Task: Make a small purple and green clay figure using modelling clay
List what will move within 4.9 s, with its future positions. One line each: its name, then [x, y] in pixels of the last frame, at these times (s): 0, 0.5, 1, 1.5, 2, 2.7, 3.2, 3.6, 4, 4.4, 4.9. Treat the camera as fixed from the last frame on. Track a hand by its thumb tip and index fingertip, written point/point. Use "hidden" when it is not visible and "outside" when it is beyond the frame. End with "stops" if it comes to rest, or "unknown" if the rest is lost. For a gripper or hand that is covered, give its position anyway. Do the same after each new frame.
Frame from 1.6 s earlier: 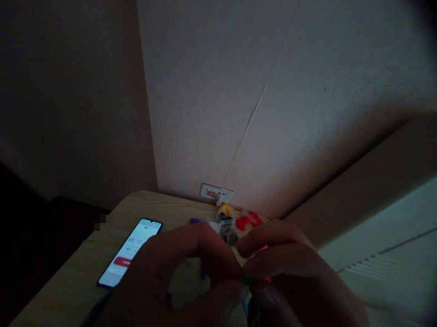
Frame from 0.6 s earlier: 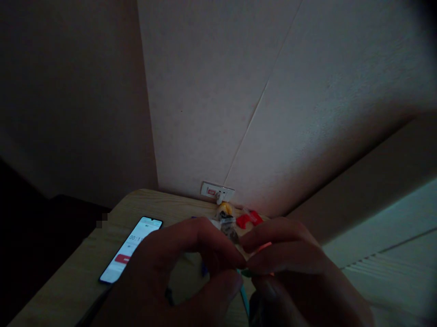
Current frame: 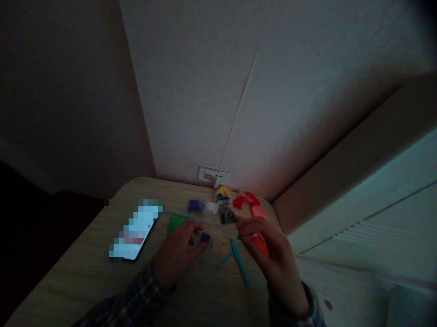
purple clay grape cluster: [205, 239] [207, 240] [211, 237] [217, 232] [217, 233] [218, 235] stops
small green clay piece: [238, 235] [235, 229] [233, 231] [228, 232] [223, 233] [223, 235] stops
left hand: [202, 242]/[203, 234] [207, 239]/[204, 237] [208, 243]/[208, 233] [214, 243]/[215, 230] [214, 246]/[215, 234] stops
right hand: [243, 236]/[242, 239] [238, 229]/[237, 230] [235, 229]/[234, 229] [232, 232]/[230, 234] [227, 234]/[226, 235] [226, 236]/[225, 236] [227, 238]/[225, 238] [227, 238]/[225, 239] stops

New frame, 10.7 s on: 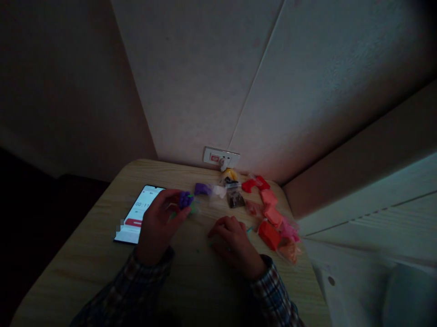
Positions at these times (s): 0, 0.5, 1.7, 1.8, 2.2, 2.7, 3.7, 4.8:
purple clay grape cluster: [186, 199] [193, 205] [219, 232] stops
small green clay piece: [191, 197] [199, 202] [227, 226] [226, 225] stops
left hand: [190, 207]/[182, 194] [196, 213]/[191, 199] [220, 243]/[220, 226] stops
right hand: [216, 245]/[208, 237] [213, 244]/[210, 241] [230, 218]/[227, 220] [229, 218]/[225, 220] [228, 216]/[224, 221] [227, 217]/[226, 224] [226, 220]/[225, 220] [226, 221]/[226, 221]

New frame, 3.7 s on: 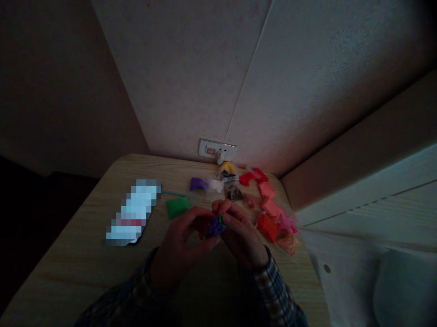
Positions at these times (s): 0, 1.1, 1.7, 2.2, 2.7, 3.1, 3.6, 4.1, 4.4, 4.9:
purple clay grape cluster: [216, 226] [217, 227] [216, 228] [217, 228] [215, 233] [213, 236] [213, 237] [212, 238] [212, 239] [211, 244]
small green clay piece: [221, 220] [221, 220] [222, 222] [223, 223] [221, 226] [219, 228] [217, 232] [217, 235] [217, 237] [216, 240]
left hand: [217, 237]/[215, 221] [218, 239]/[216, 220] [219, 239]/[217, 220] [219, 240]/[218, 220] [219, 231]/[215, 223] [217, 227]/[213, 224] [216, 230]/[214, 228] [216, 232]/[213, 232] [216, 233]/[213, 232] [216, 236]/[213, 235]
right hand: [224, 217]/[222, 217] [223, 218]/[223, 217] [225, 217]/[221, 217] [222, 216]/[222, 220] [216, 221]/[217, 223] [214, 223]/[216, 225] [216, 222]/[217, 225] [212, 224]/[215, 228] [214, 223]/[213, 228] [217, 230]/[212, 232]

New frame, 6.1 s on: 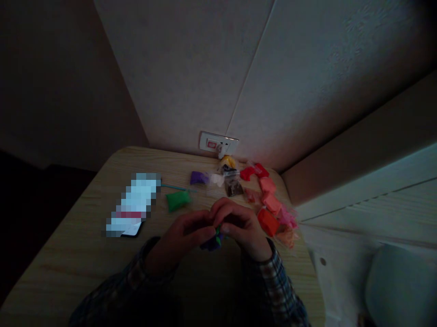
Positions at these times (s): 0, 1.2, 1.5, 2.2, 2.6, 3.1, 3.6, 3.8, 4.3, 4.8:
left hand: [218, 230]/[221, 228] [220, 231]/[219, 235] [221, 233]/[218, 236] [221, 235]/[218, 237] [217, 233]/[218, 236] [218, 231]/[220, 234] [218, 231]/[220, 231] stops
right hand: [220, 229]/[215, 230] [220, 230]/[216, 231] [223, 234]/[216, 231] [223, 229]/[219, 229] [223, 227]/[220, 227] [224, 227]/[219, 226] [226, 223]/[218, 219] [224, 227]/[218, 225] [222, 225]/[219, 226] [221, 223]/[217, 229]

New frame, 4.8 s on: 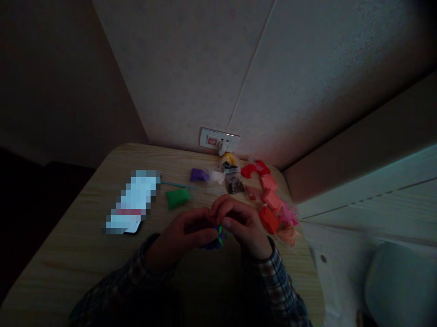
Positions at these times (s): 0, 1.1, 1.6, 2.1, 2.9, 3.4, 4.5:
left hand: [220, 234]/[220, 225] [220, 233]/[215, 236] stops
right hand: [221, 221]/[217, 227] [224, 236]/[217, 233] [223, 238]/[218, 233] [223, 236]/[218, 235] [224, 239]/[216, 234] [224, 233]/[220, 233] [227, 228]/[222, 227]

